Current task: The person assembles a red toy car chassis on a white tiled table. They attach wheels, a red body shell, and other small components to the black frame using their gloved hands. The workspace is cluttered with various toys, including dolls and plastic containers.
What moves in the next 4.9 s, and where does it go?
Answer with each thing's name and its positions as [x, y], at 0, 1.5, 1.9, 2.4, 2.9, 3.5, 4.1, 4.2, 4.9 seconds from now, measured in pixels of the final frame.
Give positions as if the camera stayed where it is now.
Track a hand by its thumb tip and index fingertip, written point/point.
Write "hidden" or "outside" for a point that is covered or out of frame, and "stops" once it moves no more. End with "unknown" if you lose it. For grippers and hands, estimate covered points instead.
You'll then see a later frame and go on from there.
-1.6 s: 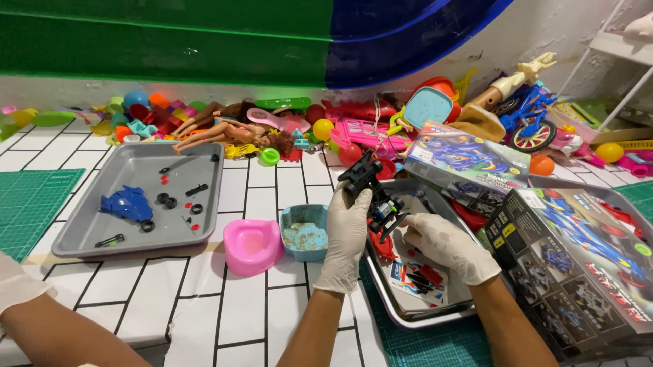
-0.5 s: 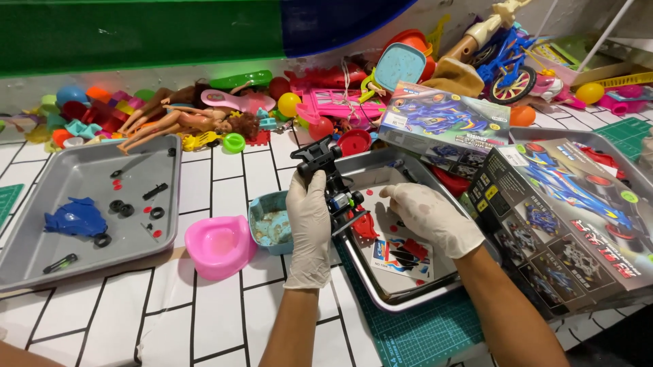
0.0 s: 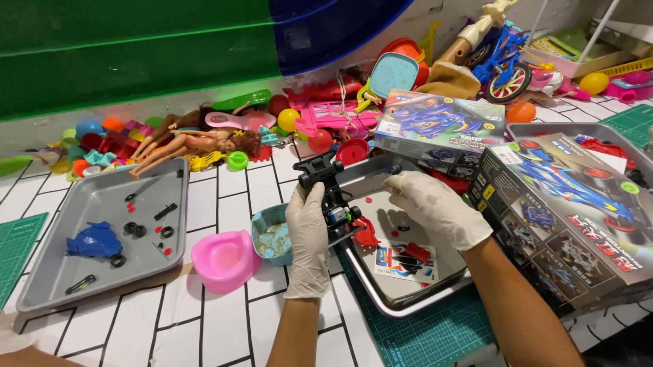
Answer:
black toy car chassis: [331, 196] [314, 186] [311, 186] [306, 182] [320, 185] [324, 190] [326, 192] stops
red car body shell: [365, 233] [365, 233] [372, 230] [381, 212] [339, 185] [344, 189] [345, 191] [345, 191] [335, 193]
left hand: [325, 180]/[320, 172] [319, 181]/[313, 172] [310, 185]/[306, 172] [307, 182]/[297, 169] [337, 188]/[324, 170] [351, 188]/[334, 170] [361, 194]/[341, 175] [361, 193]/[340, 176] [341, 187]/[330, 178]
right hand: [387, 200]/[385, 191] [362, 252]/[359, 236] [394, 236]/[385, 211] [387, 225]/[381, 204] [351, 211]/[344, 176] [356, 217]/[350, 182] [357, 220]/[354, 184] [357, 224]/[353, 184] [360, 225]/[346, 190]

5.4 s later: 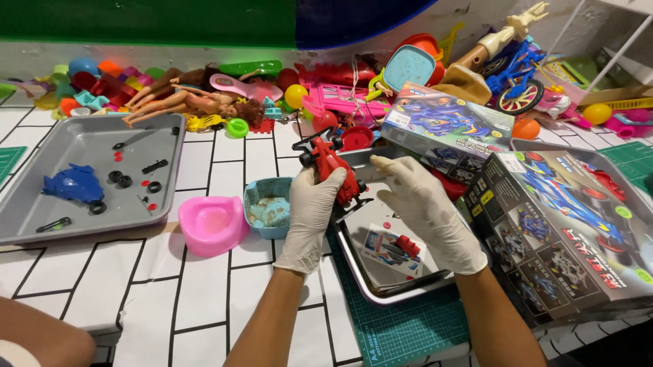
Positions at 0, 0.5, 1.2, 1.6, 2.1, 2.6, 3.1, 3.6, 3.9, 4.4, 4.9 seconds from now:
black toy car chassis: [326, 173] [324, 167] [317, 162] [309, 165] [311, 164] [316, 163] [316, 166] [311, 161] [305, 160] [316, 160] [323, 156]
red car body shell: [335, 171] [330, 165] [326, 163] [319, 163] [320, 161] [324, 160] [323, 163] [317, 158] [311, 157] [323, 159] [332, 156]
red rear spoiler: [408, 246] [408, 246] [408, 246] [408, 246] [408, 246] [408, 246] [408, 246] [408, 246] [403, 239] [397, 209] [364, 182]
left hand: [343, 170]/[332, 161] [340, 166]/[325, 156] [339, 161]/[323, 152] [325, 156]/[312, 152] [333, 154]/[316, 149] [341, 155]/[321, 147] [339, 157]/[317, 147] [332, 154]/[312, 146] [326, 153]/[308, 145] [339, 162]/[316, 150] [350, 160]/[324, 142]
right hand: [376, 199]/[371, 164] [400, 219]/[401, 214] [395, 199]/[394, 188] [352, 190]/[351, 180] [354, 188]/[352, 178] [359, 181]/[362, 180] [355, 187]/[360, 181] [382, 177]/[384, 171] [397, 248]/[398, 240] [393, 199]/[386, 195] [368, 181]/[365, 164]

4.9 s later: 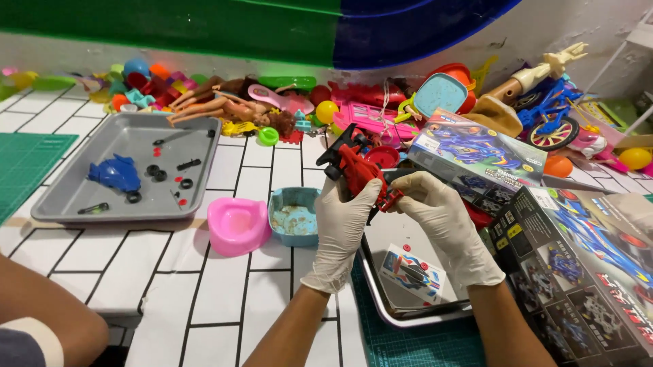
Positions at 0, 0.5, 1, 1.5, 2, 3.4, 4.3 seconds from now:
black toy car chassis: [352, 171] [355, 171] [361, 180] [363, 176] stops
red car body shell: [360, 172] [365, 174] [372, 181] stops
red rear spoiler: [390, 201] [394, 204] [397, 201] [396, 198] [396, 201] [406, 203] [400, 202]
left hand: [379, 179]/[354, 159] [386, 182]/[362, 164] [394, 187]/[372, 168] [397, 187]/[378, 168] [402, 187]/[383, 172] [401, 201]/[369, 169] [398, 195]/[369, 168]
right hand: [393, 200]/[392, 184] [394, 201]/[392, 186] [402, 198]/[402, 182] [397, 196]/[402, 182] [393, 197]/[399, 182] [400, 194]/[399, 165] [395, 196]/[396, 169]

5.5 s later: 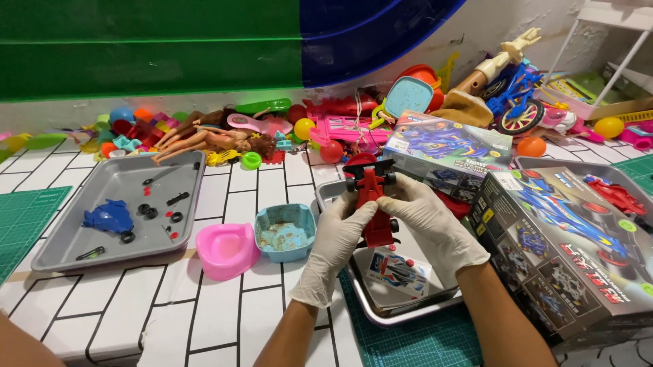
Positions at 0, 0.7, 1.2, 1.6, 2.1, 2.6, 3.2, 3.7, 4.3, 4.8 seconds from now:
black toy car chassis: [372, 199] [323, 192] [321, 192] [317, 192] [317, 191] [312, 188] [317, 187] [322, 191] stops
red car body shell: [373, 204] [327, 190] [324, 190] [321, 189] [322, 189] [316, 186] [322, 185] [327, 189] stops
red rear spoiler: [380, 238] [350, 213] [347, 211] [344, 208] [345, 207] [337, 204] [343, 204] [346, 209] stops
small red roller wheel: [392, 248] [392, 248] [392, 248] [392, 248] [392, 248] hidden hidden [371, 209] stops
left hand: [386, 202]/[377, 188] [332, 181]/[318, 172] [325, 179]/[310, 172] [321, 183]/[308, 176] [323, 183]/[310, 177] [322, 177]/[302, 169] [327, 189]/[310, 184] [334, 183]/[316, 181] [337, 184]/[319, 179] [338, 184]/[323, 181]
right hand: [365, 201]/[369, 184] [385, 242]/[383, 247] [373, 207]/[368, 199] [369, 212]/[364, 202] [369, 211]/[365, 201] [361, 250]/[347, 247] [360, 252]/[353, 241] [377, 210]/[372, 198] [372, 214]/[365, 204] [372, 206]/[365, 195]

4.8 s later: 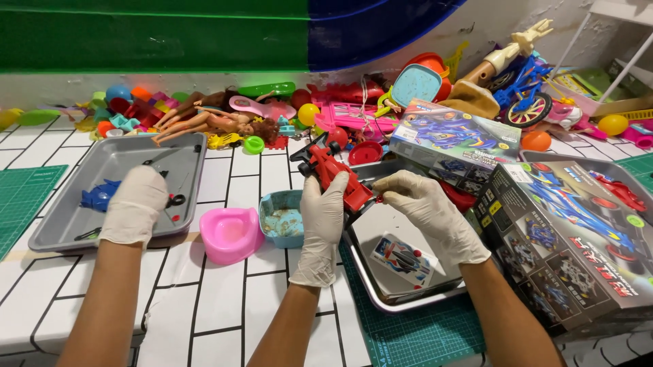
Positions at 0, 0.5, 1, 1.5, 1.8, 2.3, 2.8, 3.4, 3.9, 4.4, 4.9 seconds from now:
black toy car chassis: [334, 178] [334, 174] [329, 172] [332, 172] [333, 173] [336, 172] [335, 170] [327, 171] [357, 184] [368, 201] [370, 205]
red car body shell: [339, 176] [339, 171] [333, 169] [337, 168] [338, 169] [341, 168] [340, 166] [331, 168] [360, 182] [368, 201] [371, 204]
red rear spoiler: [357, 197] [361, 190] [356, 184] [364, 182] [364, 181] [369, 183] [368, 181] [356, 181] [376, 200] [376, 224] [373, 232]
small red roller wheel: [380, 199] [375, 191] [371, 181] [378, 176] [378, 176] [382, 176] [380, 173] [376, 174] [397, 210] [396, 241] [392, 253]
small red roller wheel: [417, 253] [399, 239] [380, 226] [362, 213] [366, 212] [368, 215] [367, 213] [356, 212] [361, 231] [353, 247] [346, 249]
small red roller wheel: [375, 202] [375, 202] [375, 202] [375, 202] [375, 202] [375, 202] [375, 202] [375, 202] [384, 187] [395, 170] [391, 171]
left hand: [346, 173]/[330, 169] [344, 174]/[326, 162] [338, 171]/[317, 162] [343, 171]/[322, 161] [344, 171]/[321, 160] [347, 171]/[330, 162] [350, 170]/[329, 158] [337, 172]/[322, 166] [363, 179]/[354, 174] [375, 200]/[366, 191] [381, 210]/[374, 194]
right hand: [380, 196]/[373, 185] [414, 258]/[403, 246] [403, 235]/[398, 227] [365, 215]/[361, 203] [368, 212]/[363, 202] [366, 215]/[362, 206] [369, 212]/[363, 201] [384, 197]/[379, 194] [381, 209]/[378, 193] [397, 173]/[392, 159] [393, 172]/[388, 163]

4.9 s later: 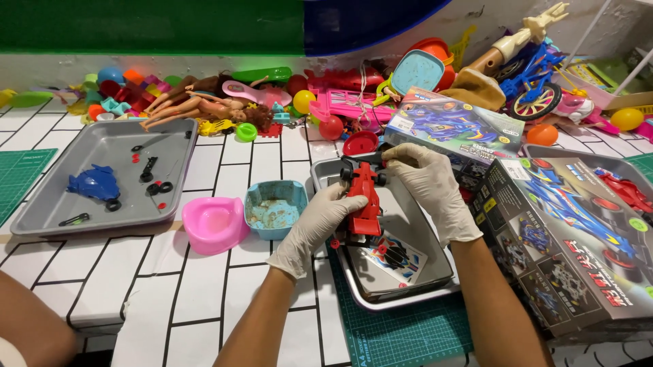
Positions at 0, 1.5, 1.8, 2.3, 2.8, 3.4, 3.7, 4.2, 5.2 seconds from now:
black toy car chassis: [362, 199] [317, 169] [315, 168] [324, 169] [340, 178] [371, 212] [373, 223] [372, 226] [382, 195]
red car body shell: [363, 198] [320, 166] [318, 165] [327, 168] [342, 176] [374, 213] [376, 224] [375, 226] [383, 192]
red rear spoiler: [364, 226] [333, 187] [333, 185] [341, 191] [354, 198] [369, 238] [369, 248] [368, 249] [384, 217]
small red roller wheel: [383, 249] [363, 193] [363, 190] [370, 199] [377, 211] [386, 272] [380, 282] [375, 284] [404, 243]
small red roller wheel: [335, 244] [321, 219] [319, 220] [325, 223] [334, 227] [333, 250] [332, 253] [330, 252] [354, 235]
small red roller wheel: [386, 163] [321, 136] [324, 133] [329, 128] hidden hidden hidden hidden [404, 162]
small red roller wheel: hidden [402, 275] [402, 275] hidden hidden hidden [370, 176] [372, 176] [367, 160]
shallow gray cardboard box: [394, 238] [390, 224] [394, 210] [390, 236] stops
sticker sheet: [394, 258] [397, 244] [397, 234] [392, 255] stops
left hand: [373, 204]/[368, 187] [316, 162]/[319, 156] [312, 162]/[319, 152] [323, 165]/[329, 154] [345, 169]/[340, 159] [380, 207]/[379, 193] [384, 220]/[384, 200] [388, 222]/[389, 197] [387, 189]/[380, 190]
right hand: [388, 165]/[383, 155] [428, 268]/[428, 259] [430, 267]/[432, 242] [388, 282]/[407, 282] [386, 284]/[386, 281] [377, 155]/[374, 150] [369, 178]/[366, 169] [371, 176]/[367, 168] [402, 213]/[399, 196]

